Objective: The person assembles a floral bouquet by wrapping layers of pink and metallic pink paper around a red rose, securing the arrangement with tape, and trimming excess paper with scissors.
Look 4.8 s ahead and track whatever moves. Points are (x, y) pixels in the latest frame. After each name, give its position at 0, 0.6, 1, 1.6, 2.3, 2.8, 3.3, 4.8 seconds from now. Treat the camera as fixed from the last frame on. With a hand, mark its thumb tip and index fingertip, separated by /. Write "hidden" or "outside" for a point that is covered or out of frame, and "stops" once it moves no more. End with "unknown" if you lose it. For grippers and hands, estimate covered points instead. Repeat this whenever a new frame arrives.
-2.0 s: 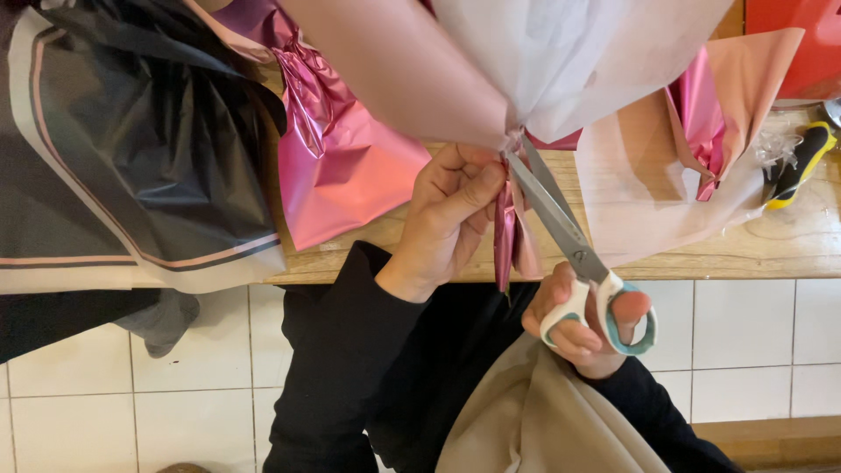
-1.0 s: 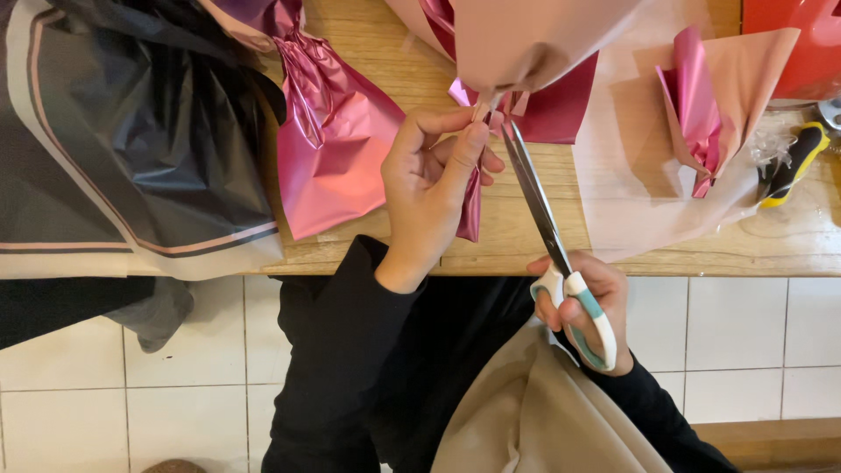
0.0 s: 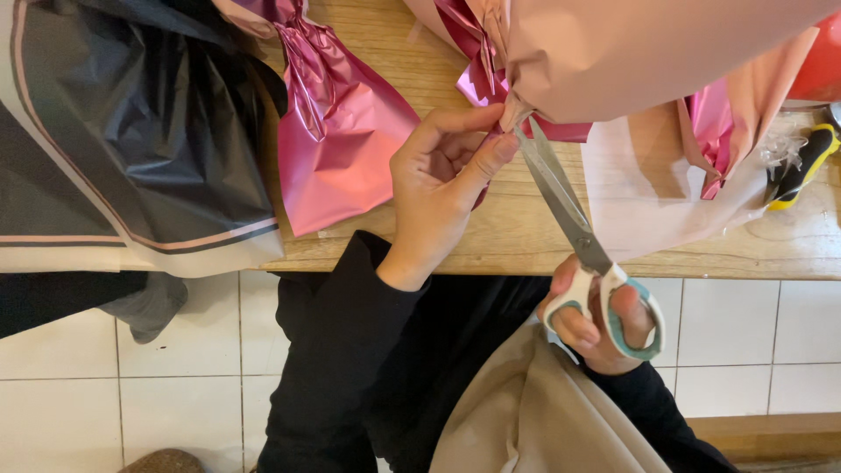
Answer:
rose bouquet wrapped in pink and white paper: (578, 59) (590, 58) (573, 52) (572, 56) (561, 51) (581, 52) (631, 79) (678, 118)
white and teal scissors: (595, 263) (545, 267) (533, 252) (570, 250) (559, 259) (651, 179) (676, 178) (676, 178)
left hand: (516, 140)/(496, 109) (529, 156)/(516, 129) (512, 152)/(508, 126) (503, 145)/(500, 124) (506, 139)/(498, 113) (519, 143)/(509, 112) (543, 163)/(530, 146) (571, 192)/(568, 183)
right hand: (624, 303)/(549, 287) (529, 316)/(516, 268) (520, 299)/(510, 260) (586, 294)/(536, 286) (569, 312)/(529, 281) (640, 211)/(673, 186) (619, 183)/(628, 174) (600, 182)/(596, 188)

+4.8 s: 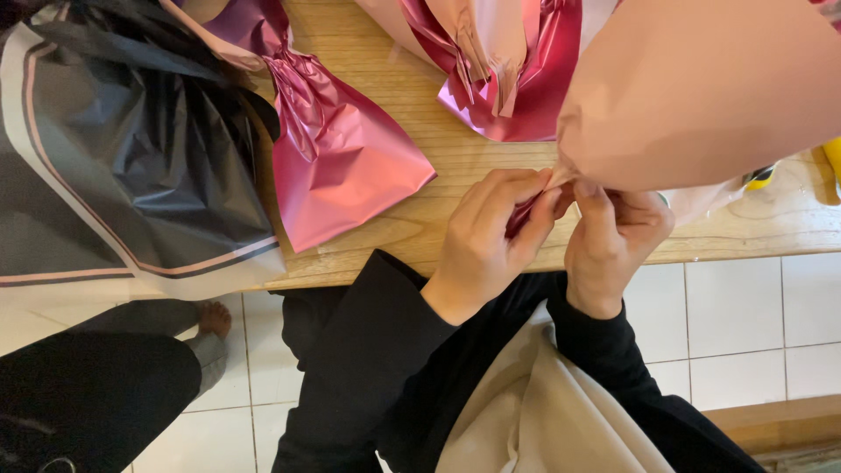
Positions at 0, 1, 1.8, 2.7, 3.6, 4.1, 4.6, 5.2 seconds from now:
rose bouquet wrapped in pink and white paper: (644, 112) (573, 95) (471, 73) (517, 79) (556, 94) (558, 104) (541, 113) (586, 109)
strip of clear tape: hidden hidden hidden hidden (553, 184) (525, 184) (533, 182) (542, 191)
left hand: (552, 188)/(548, 180) (524, 176)/(535, 190) (477, 167)/(492, 199) (502, 169)/(512, 200) (528, 185)/(539, 210) (514, 184)/(511, 207) (501, 185)/(514, 226) (535, 187)/(537, 209)
right hand: (582, 178)/(579, 185) (576, 180)/(571, 181) (839, 175)/outside (764, 135)/(750, 142) (550, 192)/(562, 186) (532, 176)/(544, 175) (544, 192)/(550, 180) (547, 199)/(559, 198)

